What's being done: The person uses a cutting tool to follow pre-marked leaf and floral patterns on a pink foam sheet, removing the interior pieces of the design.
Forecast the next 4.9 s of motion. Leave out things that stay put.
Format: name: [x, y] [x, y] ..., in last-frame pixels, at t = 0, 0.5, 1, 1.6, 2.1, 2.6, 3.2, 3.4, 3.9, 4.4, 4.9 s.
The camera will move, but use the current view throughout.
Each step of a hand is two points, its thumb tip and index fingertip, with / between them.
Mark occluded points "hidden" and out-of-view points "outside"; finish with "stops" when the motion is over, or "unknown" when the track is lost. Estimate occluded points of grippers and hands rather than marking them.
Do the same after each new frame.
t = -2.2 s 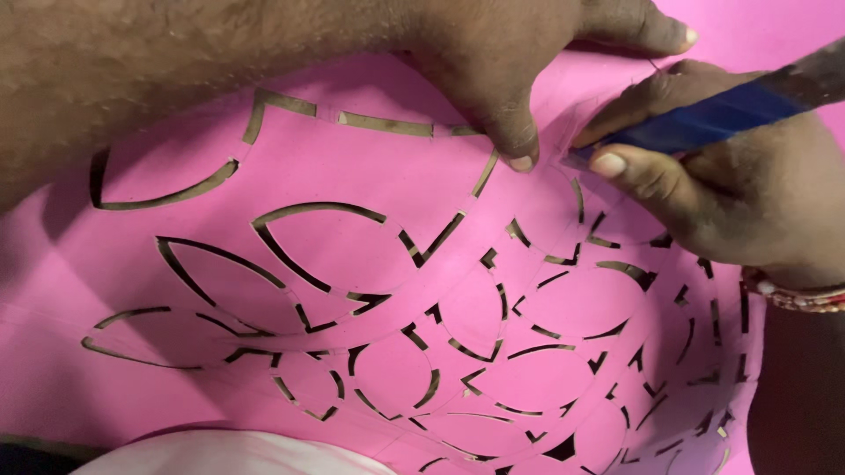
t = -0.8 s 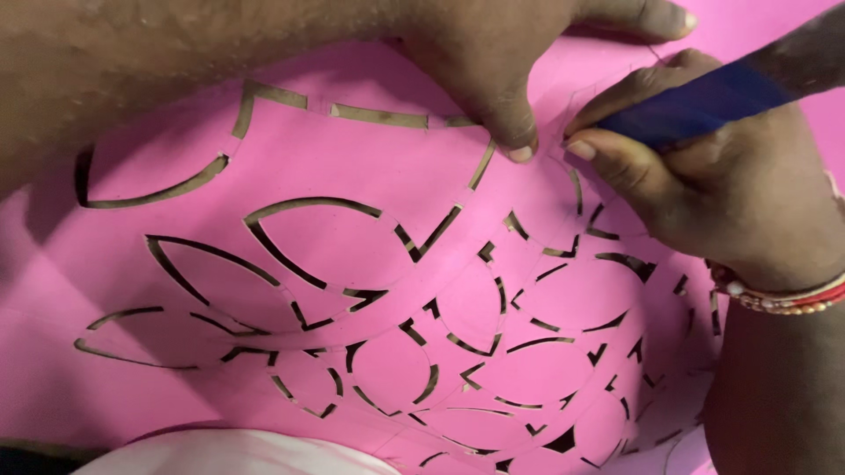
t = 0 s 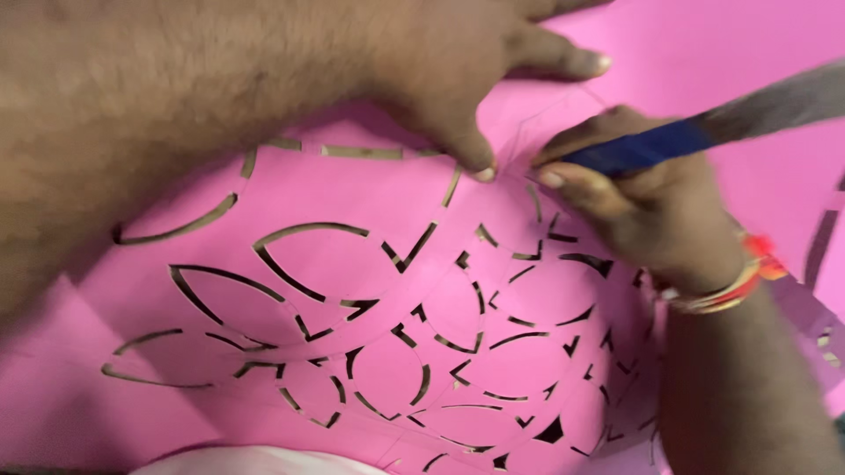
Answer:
metal cutting knife with blue tape grip: [700, 132] [685, 147] [668, 167] [774, 191] [764, 204] [761, 208] [752, 211] [753, 210] [755, 211] [758, 214] [761, 217]
left hand: [472, 171]/[603, 58] [481, 185]/[577, 110] [506, 188]/[538, 154] [515, 183]/[518, 171] [515, 197]/[517, 182] [513, 181]/[509, 188] [523, 197]/[517, 190] [512, 197]/[508, 190] [511, 191]/[508, 188] [515, 196]/[534, 185] [540, 173]/[549, 153]
right hand: [549, 173]/[557, 166] [548, 136]/[546, 159] [534, 167]/[529, 165] [656, 132]/[652, 121] [655, 137]/[650, 131] [660, 140]/[651, 134] [660, 141]/[651, 139] [659, 140]/[654, 136] [663, 140]/[651, 135] stops

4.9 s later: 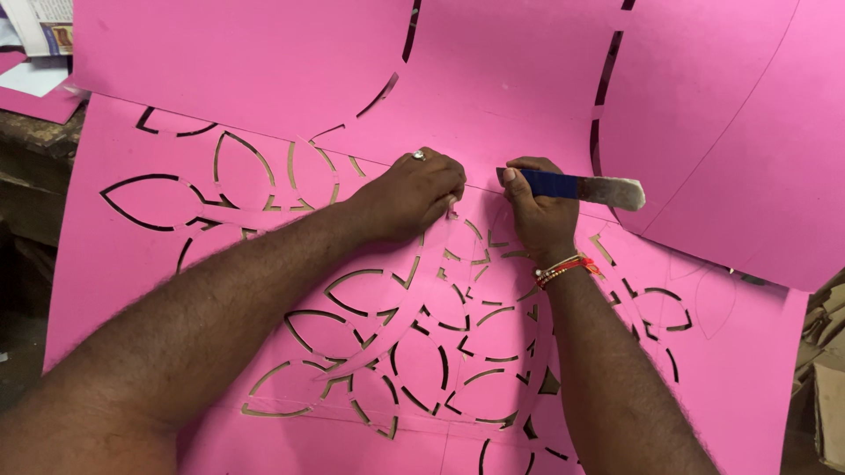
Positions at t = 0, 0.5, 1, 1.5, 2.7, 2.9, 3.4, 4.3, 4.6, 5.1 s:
metal cutting knife with blue tape grip: [573, 187] [571, 186] [572, 187] [571, 184] [513, 164] [507, 159] [531, 174] [556, 187] [560, 188] [558, 214]
left hand: [455, 203]/[458, 193] [452, 194]/[449, 189] [455, 170]/[447, 173] [439, 197]/[437, 186] [429, 195]/[426, 173] [428, 196]/[425, 175] [429, 195]/[424, 172] [436, 183]/[424, 186] [443, 181]/[434, 171] [433, 177]/[434, 166]
right hand: [508, 169]/[509, 170] [508, 169]/[509, 170] [507, 170]/[508, 170] [511, 168]/[507, 167] [455, 176]/[455, 186] [450, 185]/[455, 198] [469, 183]/[470, 190] [497, 179]/[497, 174] [500, 178]/[499, 173] [500, 198]/[498, 192]

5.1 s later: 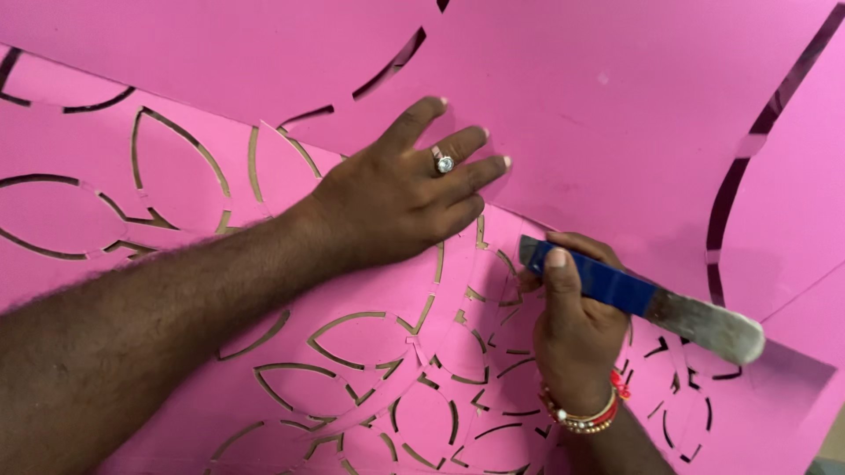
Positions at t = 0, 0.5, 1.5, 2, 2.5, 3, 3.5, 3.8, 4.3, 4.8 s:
metal cutting knife with blue tape grip: [642, 298] [607, 229] [598, 221] [593, 232] [641, 243] [628, 251] stops
left hand: [463, 208]/[466, 190] [464, 213]/[473, 172] [458, 209]/[447, 185] [465, 210]/[468, 176] [475, 215]/[468, 202] [482, 226]/[487, 200] [482, 224]/[474, 214] [486, 232]/[479, 216] [438, 277]/[440, 241] [451, 296]/[479, 220]
right hand: [559, 254]/[554, 238] [522, 202]/[513, 207] [512, 199]/[503, 205] [513, 203]/[499, 207] [565, 198]/[562, 188] [552, 201]/[555, 192] stops

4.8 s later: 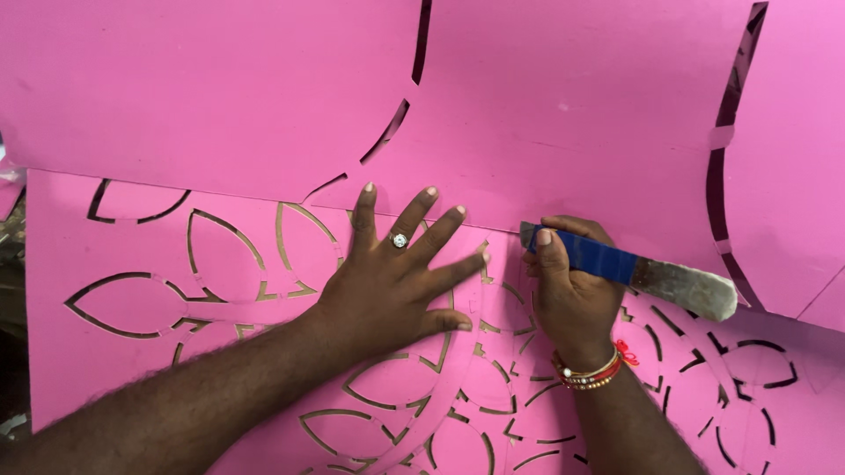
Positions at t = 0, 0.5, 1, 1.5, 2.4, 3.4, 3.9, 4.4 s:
metal cutting knife with blue tape grip: [629, 268] [629, 269] [587, 274] [584, 271] [601, 275] [577, 236] [576, 246] [543, 221]
left hand: [462, 331]/[478, 257] [458, 389]/[485, 327] [452, 329]/[464, 272] [452, 328]/[464, 268] [467, 346]/[477, 274] [462, 334]/[458, 268] [460, 333]/[460, 271] [459, 340]/[452, 284]
right hand: [545, 233]/[548, 226] [545, 237]/[547, 226] [502, 269]/[498, 270] [505, 264]/[504, 268] [517, 269]/[513, 275] [501, 253]/[499, 268] [518, 267]/[514, 256] [488, 279]/[488, 266]

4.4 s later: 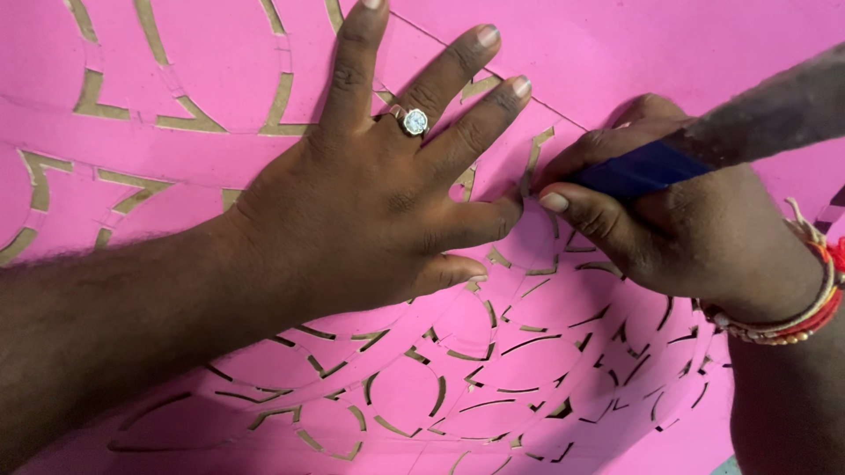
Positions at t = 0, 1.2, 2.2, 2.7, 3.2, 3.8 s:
metal cutting knife with blue tape grip: [700, 148] [785, 165] [668, 450] [649, 448] [626, 429] [630, 424]
large pink foam sheet with leaf cutouts: [488, 251] [488, 251] [488, 251] [537, 229] [515, 188] [567, 157]
left hand: [464, 286]/[479, 200] [468, 286]/[495, 200] [520, 314]/[567, 203] [565, 202]/[626, 107] [614, 53]/[691, 27] [716, 33]/[781, 6]
right hand: [546, 213]/[551, 191] [583, 201]/[581, 193] [606, 406]/[601, 369] [612, 409]/[611, 385] stops

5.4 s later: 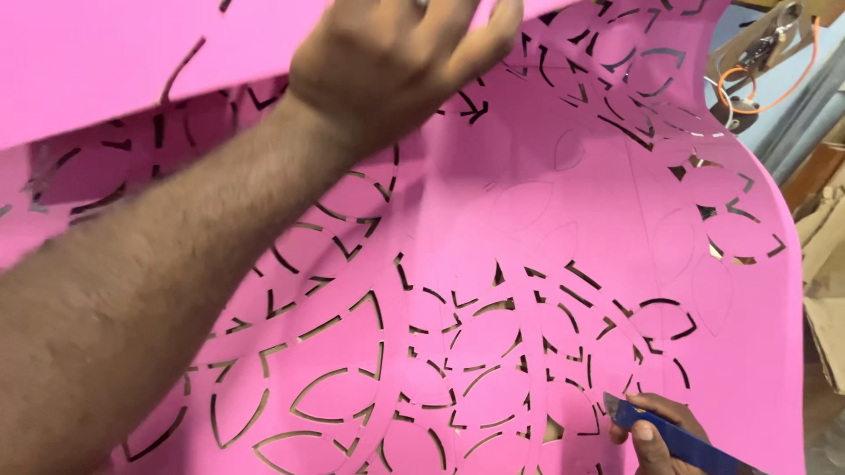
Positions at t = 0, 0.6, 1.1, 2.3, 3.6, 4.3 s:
metal cutting knife with blue tape grip: [693, 449] [700, 471] [666, 455] [568, 233] [535, 214] [527, 216]
large pink foam sheet with leaf cutouts: [429, 237] [452, 245] [430, 235] [418, 241] stops
left hand: [433, 14]/outside [454, 182]/[498, 146] [447, 177]/[467, 129] [442, 221]/[458, 146] [440, 218]/[452, 142] [438, 207]/[450, 143]
right hand: [641, 418]/[638, 401] [622, 431]/[619, 408] [594, 427]/[585, 413] [513, 230]/[505, 231] [480, 217]/[474, 228] [474, 212]/[468, 221]

